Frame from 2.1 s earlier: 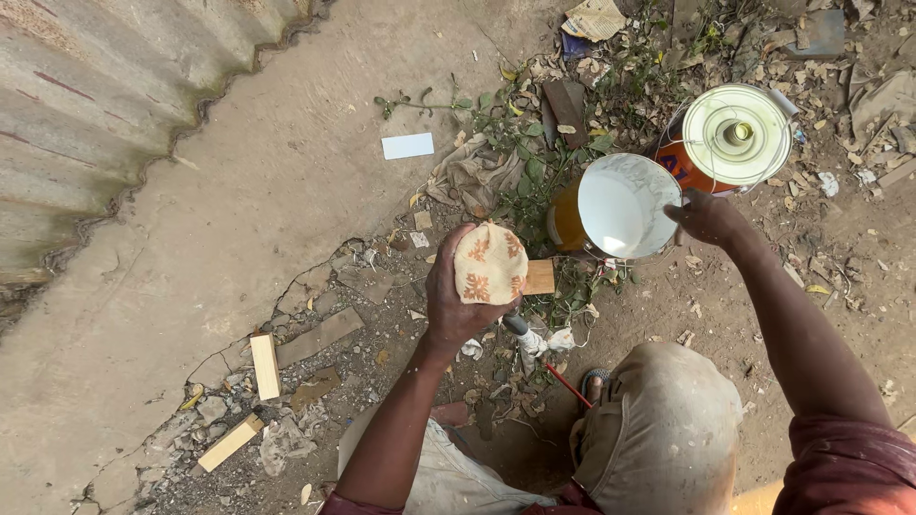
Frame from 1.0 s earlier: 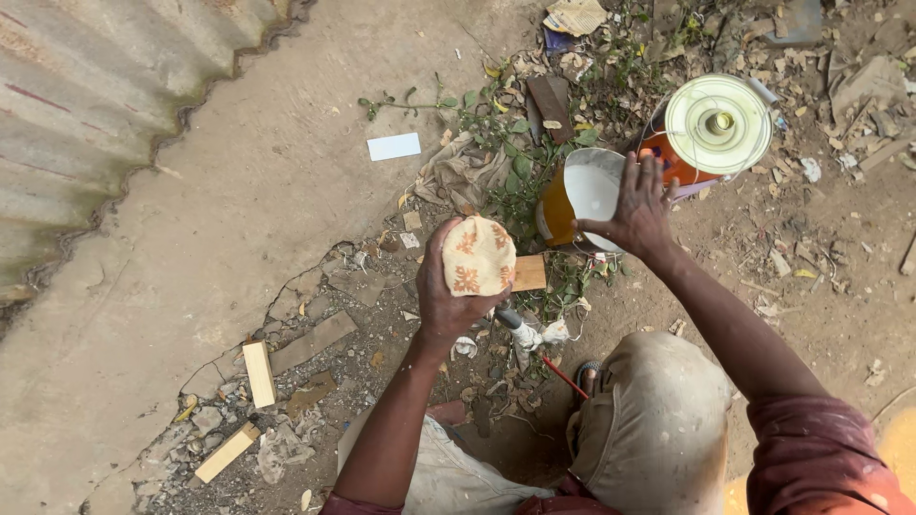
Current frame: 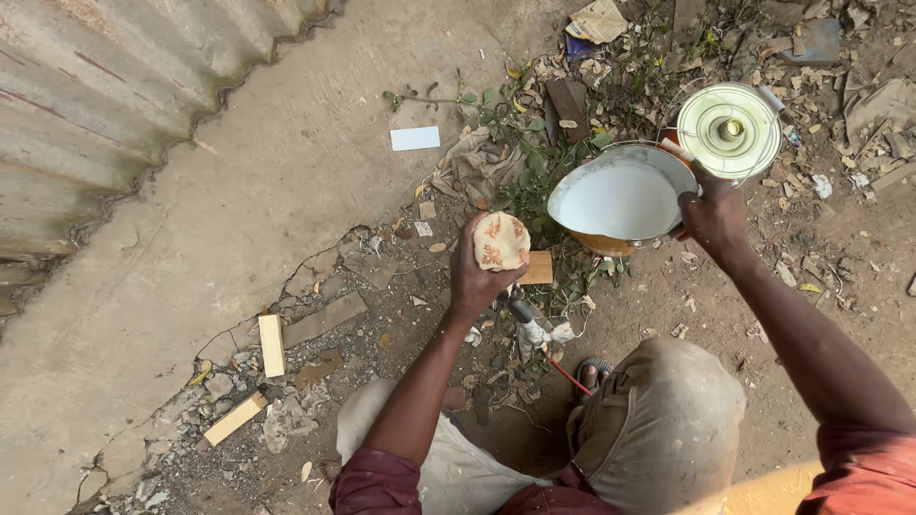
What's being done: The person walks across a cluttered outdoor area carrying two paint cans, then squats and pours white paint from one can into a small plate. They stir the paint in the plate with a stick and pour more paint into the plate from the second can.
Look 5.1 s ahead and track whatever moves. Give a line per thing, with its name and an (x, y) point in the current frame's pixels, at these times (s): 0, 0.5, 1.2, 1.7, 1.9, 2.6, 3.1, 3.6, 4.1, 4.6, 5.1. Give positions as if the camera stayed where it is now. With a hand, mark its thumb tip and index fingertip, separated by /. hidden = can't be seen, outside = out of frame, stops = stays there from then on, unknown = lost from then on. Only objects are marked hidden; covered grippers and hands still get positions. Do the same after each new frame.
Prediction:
open yellow paint bucket: (620, 197) (679, 178) (665, 170) (663, 163) (665, 162) (671, 163) (601, 184) (606, 191) stops
spray gun with cloth-covered cup: (501, 243) (557, 261) (562, 269) (558, 273) (561, 276) (545, 271) (484, 267) (479, 261) (433, 299) (324, 365) (303, 379)
left hand: (528, 265)/(488, 215) (578, 294)/(542, 227) (586, 307)/(549, 226) (583, 309)/(546, 227) (584, 312)/(548, 229) (575, 301)/(531, 222) (515, 286)/(466, 219) (510, 284)/(462, 217) (468, 317)/(396, 259) (367, 371)/(266, 336) (346, 381)/(244, 353)
right hand: (689, 195)/(685, 154) (786, 146)/(767, 93) (785, 119)/(746, 79) (778, 152)/(744, 87) (783, 165)/(748, 86) (795, 132)/(777, 88) (658, 203)/(669, 183) (657, 203)/(656, 217) (671, 187)/(678, 173) (534, 285)/(523, 250) (483, 324)/(473, 294)

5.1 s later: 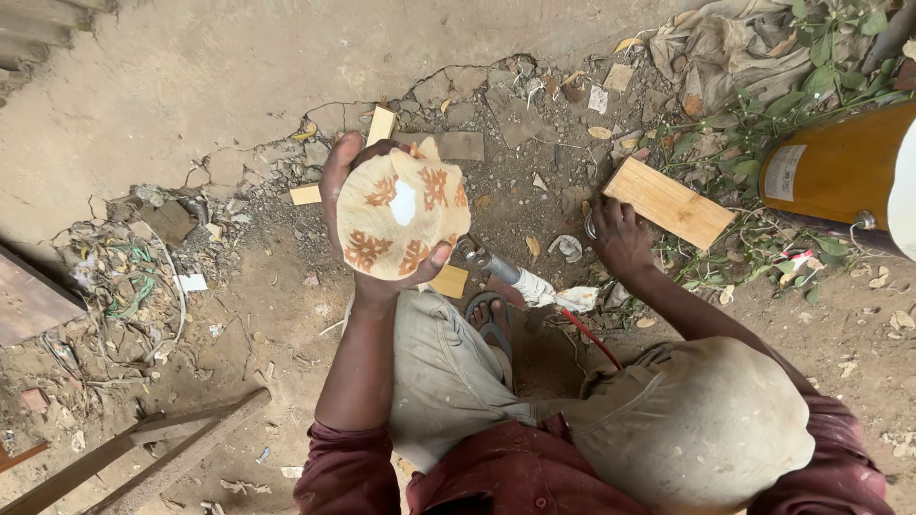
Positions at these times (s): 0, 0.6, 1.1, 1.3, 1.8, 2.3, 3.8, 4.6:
spray gun with cloth-covered cup: (402, 213) (461, 198) (476, 192) (483, 193) (491, 190) (491, 192) (511, 206) (525, 208)
round metal lid: (597, 225) (743, 262) outside outside outside outside outside outside
left hand: (446, 242)/(351, 145) (504, 236)/(413, 128) (515, 223)/(428, 112) (522, 224)/(433, 113) (531, 221)/(444, 109) (526, 227)/(449, 120) (548, 240)/(478, 123) (558, 243)/(499, 128)
right hand: (588, 237)/(598, 199) (733, 258)/(726, 229) outside outside outside outside outside outside

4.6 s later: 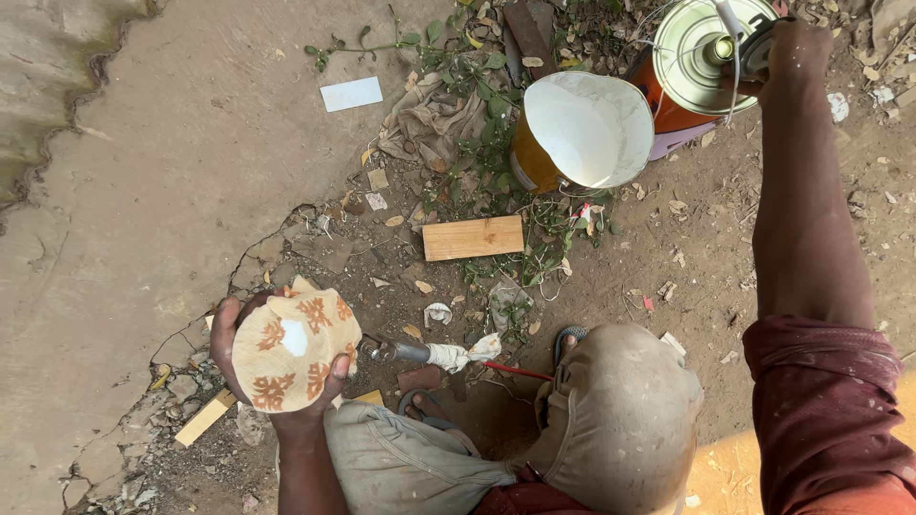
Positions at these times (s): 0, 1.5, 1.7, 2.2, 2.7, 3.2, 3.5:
round metal lid: (757, 53) hidden (558, 275) (540, 265) stops
small spout cap: (724, 47) (724, 47) (724, 47) (724, 47) (728, 48) (780, 89) (579, 249)
left hand: (342, 353)/(230, 309) (339, 365)/(222, 327) (348, 356)/(235, 316) (343, 360)/(228, 312) (353, 351)/(243, 300) (353, 352)/(241, 301) (356, 358)/(239, 306)

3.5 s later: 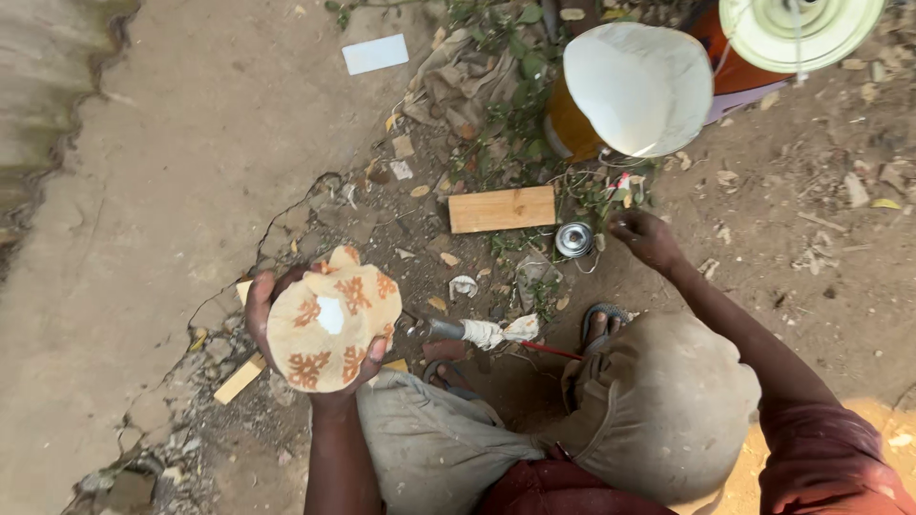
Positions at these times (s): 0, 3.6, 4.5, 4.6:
spray gun with cloth-covered cup: (332, 323) (467, 224) (469, 235) (469, 235)
purple and orange Asian Paints can: (784, 31) hidden hidden (753, 299)
small spout cap: (615, 225) (527, 212) stops
left hand: (385, 336)/(269, 281) (493, 221)/(448, 201) (400, 213)/(407, 211) (476, 204)/(482, 214)

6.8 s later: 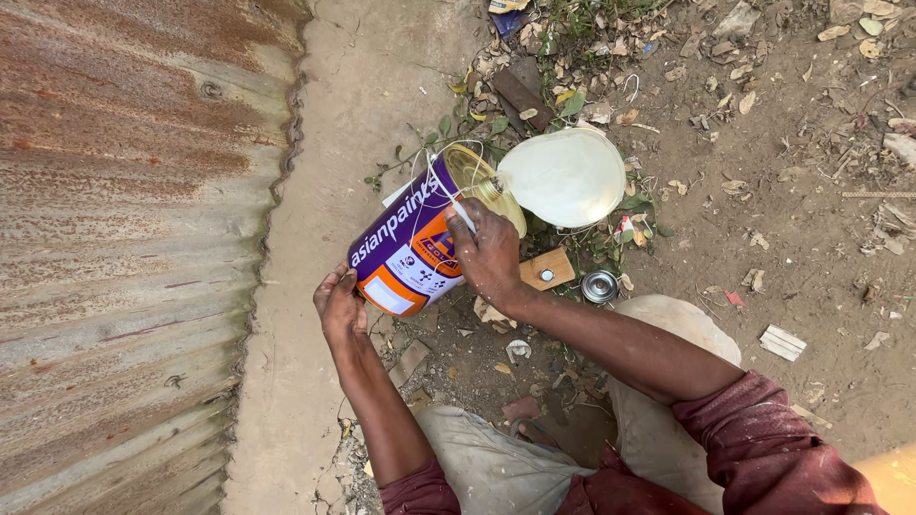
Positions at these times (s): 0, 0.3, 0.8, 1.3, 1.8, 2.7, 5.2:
left hand: (351, 271)/(349, 261) (354, 271)/(352, 260) (356, 270)/(357, 258) (354, 270)/(355, 258) (354, 272)/(355, 260) (354, 275)/(356, 263) (411, 406)/(402, 407)

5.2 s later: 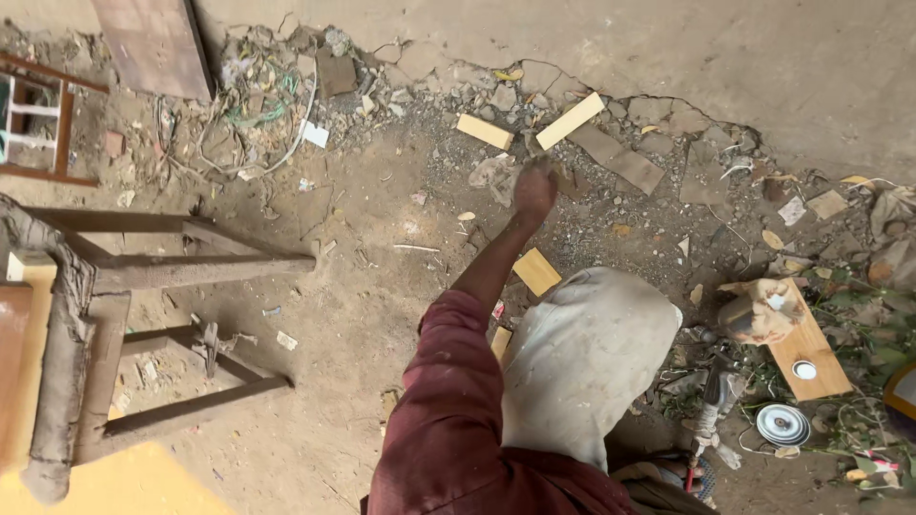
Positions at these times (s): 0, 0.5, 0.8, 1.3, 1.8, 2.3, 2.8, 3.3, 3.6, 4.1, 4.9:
pale wooden stick: (570, 120) (601, 90) (745, 180) outside outside outside outside outside outside outside outside
left hand: (552, 168)/(546, 153) (591, 113)/(570, 92) unknown

